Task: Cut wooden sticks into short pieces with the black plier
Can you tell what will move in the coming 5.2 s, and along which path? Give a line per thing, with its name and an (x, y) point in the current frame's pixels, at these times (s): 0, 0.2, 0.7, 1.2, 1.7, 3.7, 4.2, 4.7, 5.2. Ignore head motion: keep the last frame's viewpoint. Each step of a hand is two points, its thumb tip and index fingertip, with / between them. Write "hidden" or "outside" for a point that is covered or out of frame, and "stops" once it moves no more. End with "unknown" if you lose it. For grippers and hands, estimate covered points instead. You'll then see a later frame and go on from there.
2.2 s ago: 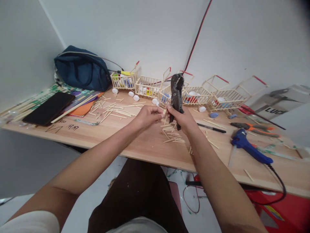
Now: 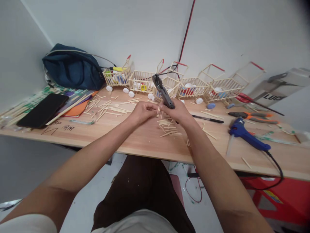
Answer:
black plier: (164, 93) (166, 91) (186, 79) (185, 79) (179, 84) (155, 100) (171, 87) (169, 89) (168, 89)
short wooden sticks: (159, 111) (159, 109) (165, 119) (165, 113) (165, 106) hidden (157, 101) (159, 104) (159, 105)
left hand: (161, 114)/(160, 113) (161, 112)/(160, 112) (164, 121)/(164, 120) (169, 124)/(167, 126) (164, 111)/(162, 112) (157, 104)/(156, 104) (162, 104)/(160, 106) (164, 108)/(162, 110) (163, 108)/(162, 110)
right hand: (161, 107)/(162, 107) (163, 105)/(164, 106) (174, 92)/(176, 97) (174, 92)/(174, 96) (170, 95)/(172, 100) (154, 109)/(155, 104) (162, 99)/(162, 100) (161, 102)/(163, 103) (162, 102)/(163, 103)

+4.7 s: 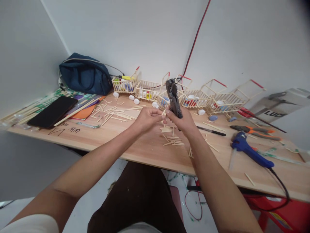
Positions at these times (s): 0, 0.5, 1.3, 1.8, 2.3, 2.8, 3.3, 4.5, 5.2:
black plier: (174, 100) (173, 100) (188, 95) (181, 98) (175, 100) (167, 106) (162, 108) (164, 108) (170, 103)
short wooden sticks: (164, 113) (164, 114) (165, 114) (166, 114) (163, 116) stops
left hand: (169, 117)/(166, 119) (168, 117)/(166, 119) (169, 127)/(168, 129) (165, 114)/(164, 117) (168, 118)/(167, 121) (164, 120)/(164, 120) (162, 121)/(161, 120) (163, 121)/(163, 121) (168, 120)/(165, 122)
right hand: (166, 111)/(167, 112) (167, 112)/(167, 113) (175, 104)/(176, 108) (171, 108)/(172, 109) (166, 111)/(167, 114) (164, 116)/(164, 116) (164, 116)/(163, 115) (164, 118)/(164, 118) (165, 113)/(167, 117)

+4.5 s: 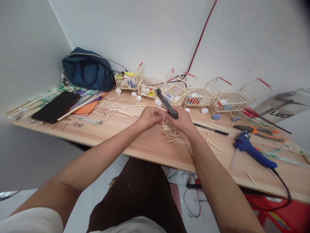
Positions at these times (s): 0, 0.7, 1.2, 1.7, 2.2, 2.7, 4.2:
black plier: (167, 105) (173, 101) (179, 99) (170, 106) (172, 107) (172, 109) (174, 114)
short wooden sticks: (164, 117) (165, 116) (166, 111) (158, 100) (158, 100) (160, 104) (164, 110)
left hand: (166, 119)/(166, 119) (171, 117)/(168, 119) (169, 114)/(168, 116) (161, 103)/(162, 104) (160, 103)/(160, 105) (163, 107)/(162, 109) (162, 112)/(166, 114)
right hand: (166, 115)/(167, 116) (168, 111)/(170, 115) (169, 108)/(172, 112) (168, 108)/(167, 118) (171, 110)/(172, 120) (170, 114)/(176, 124) (171, 120)/(184, 129)

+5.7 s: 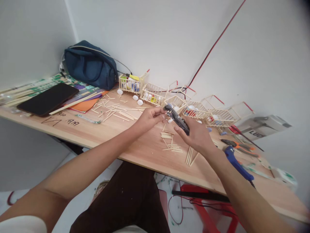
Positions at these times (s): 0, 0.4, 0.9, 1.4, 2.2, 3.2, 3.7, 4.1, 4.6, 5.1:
black plier: (178, 120) (179, 122) (179, 123) (178, 121) (181, 121) (165, 111) stops
short wooden sticks: (166, 113) (167, 116) (168, 117) (168, 118) (169, 121) (157, 101) (155, 105) stops
left hand: (169, 117)/(167, 118) (174, 120)/(169, 122) (173, 121)/(169, 123) (171, 120)/(169, 121) (171, 123)/(171, 125) (158, 101)/(157, 106) (157, 105)/(157, 109) (157, 106)/(158, 110) (158, 103)/(157, 107) (159, 106)/(153, 110)
right hand: (174, 127)/(178, 123) (176, 130)/(181, 128) (176, 131)/(183, 131) (175, 128)/(184, 131) (179, 129)/(186, 134) (165, 110)/(159, 121) unknown

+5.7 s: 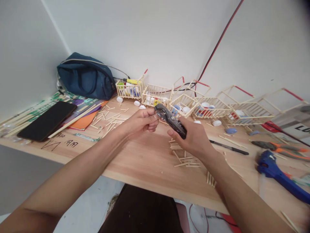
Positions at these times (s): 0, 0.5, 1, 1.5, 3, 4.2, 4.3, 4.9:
black plier: (172, 121) (172, 121) (172, 120) (172, 121) (184, 116) (198, 111) stops
short wooden sticks: (158, 115) (158, 115) (160, 114) (157, 114) (173, 127) hidden hidden hidden
left hand: (162, 117)/(155, 121) (162, 117)/(156, 122) (162, 115)/(161, 118) (162, 116)/(157, 120) (174, 130)/(173, 129) (98, 119)/(104, 121) (98, 118)/(103, 120) (100, 108)/(106, 106)
right hand: (168, 131)/(173, 127) (168, 130)/(176, 130) (170, 127)/(173, 129) (168, 130)/(177, 128) (172, 126)/(176, 131) (183, 119)/(184, 123) stops

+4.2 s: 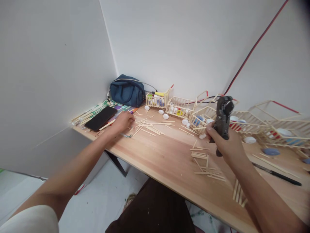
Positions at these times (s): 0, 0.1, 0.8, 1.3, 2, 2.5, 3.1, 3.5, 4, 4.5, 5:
black plier: (223, 121) (223, 121) (222, 122) (220, 122) (220, 122) (220, 121) (219, 121) (219, 121) stops
loose pile of wooden sticks: (144, 126) (144, 126) (144, 126) (144, 126) (144, 126) (146, 126) (147, 127) (147, 127) (151, 128) (155, 129) (163, 132)
left hand: (131, 120)/(134, 123) (131, 119)/(134, 121) (133, 112)/(137, 111) (131, 117)/(135, 118) (131, 132)/(129, 133) (136, 125)/(136, 128) (137, 122)/(138, 122) (140, 121)/(140, 122) unknown

